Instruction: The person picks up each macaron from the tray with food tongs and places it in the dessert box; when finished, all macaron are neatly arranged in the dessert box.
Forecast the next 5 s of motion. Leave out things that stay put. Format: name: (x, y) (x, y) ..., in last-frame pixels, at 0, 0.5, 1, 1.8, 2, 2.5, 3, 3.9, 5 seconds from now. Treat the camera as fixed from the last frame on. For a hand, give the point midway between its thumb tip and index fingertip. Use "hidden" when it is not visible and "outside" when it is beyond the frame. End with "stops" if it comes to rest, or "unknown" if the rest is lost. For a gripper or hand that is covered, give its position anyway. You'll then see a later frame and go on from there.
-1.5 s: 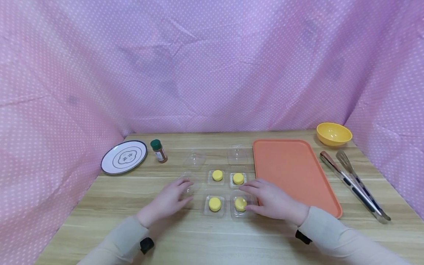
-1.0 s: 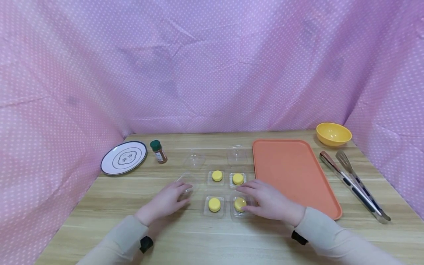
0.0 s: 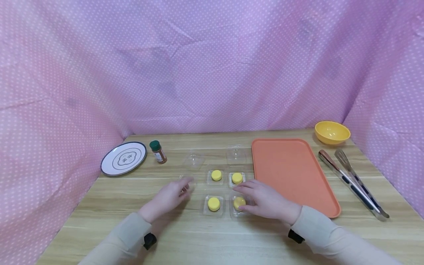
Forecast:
clear plastic dessert box lid: (186, 183) (185, 179) (185, 176) (204, 166) (212, 162) (224, 158) (230, 158) (237, 168) (237, 174)
left hand: (189, 188) (185, 181) (179, 174) (197, 164) (202, 160) (213, 156) (221, 158) (230, 170) (232, 177)
right hand: (235, 200) (235, 198) (235, 192) (231, 179) (229, 175) (229, 165) (233, 164) (239, 170) (238, 177)

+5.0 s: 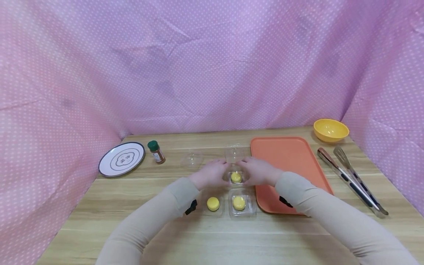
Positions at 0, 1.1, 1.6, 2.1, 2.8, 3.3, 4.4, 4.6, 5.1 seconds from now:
left hand: (231, 177) (231, 179) (228, 175) (214, 165) (195, 160) (196, 164) (192, 162) (188, 160) (181, 152)
right hand: (237, 176) (237, 179) (237, 178) (238, 173) (235, 176) (233, 176) (231, 177) (229, 178) (228, 173)

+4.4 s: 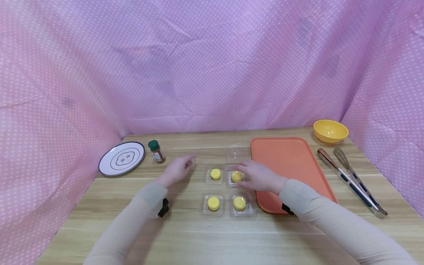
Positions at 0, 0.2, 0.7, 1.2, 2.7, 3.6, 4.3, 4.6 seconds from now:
clear plastic dessert box lid: (193, 158) (193, 158) (190, 156) (203, 155) (216, 161) (215, 167) (215, 171) (215, 171)
left hand: (192, 162) (188, 159) (182, 152) (194, 155) (210, 163) (208, 168) (208, 172) (207, 172)
right hand: (232, 177) (230, 177) (229, 173) (227, 167) (220, 163) (215, 168) (215, 173) (214, 173)

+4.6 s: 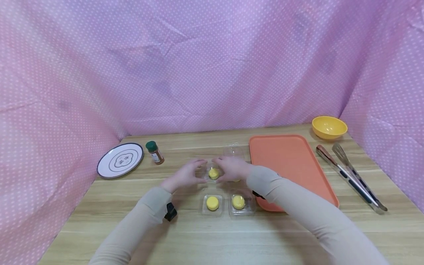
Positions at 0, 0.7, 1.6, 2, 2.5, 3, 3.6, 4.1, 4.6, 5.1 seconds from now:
right hand: (212, 172) (212, 173) (210, 175) (209, 177) (210, 176) (212, 172) (232, 154) (239, 160) (237, 161) (239, 157)

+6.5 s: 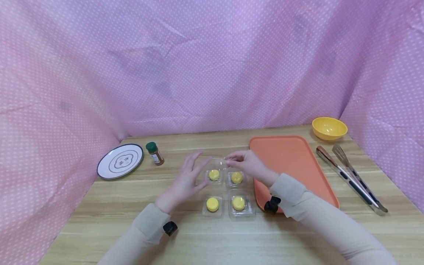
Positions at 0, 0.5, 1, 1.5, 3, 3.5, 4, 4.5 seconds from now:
clear plastic dessert box lid: (219, 167) (217, 177) (216, 186) (214, 199) (212, 201) stops
left hand: (208, 171) (211, 181) (207, 189) (206, 199) (204, 205) unknown
right hand: (224, 162) (221, 169) (217, 175) (218, 201) (215, 204) stops

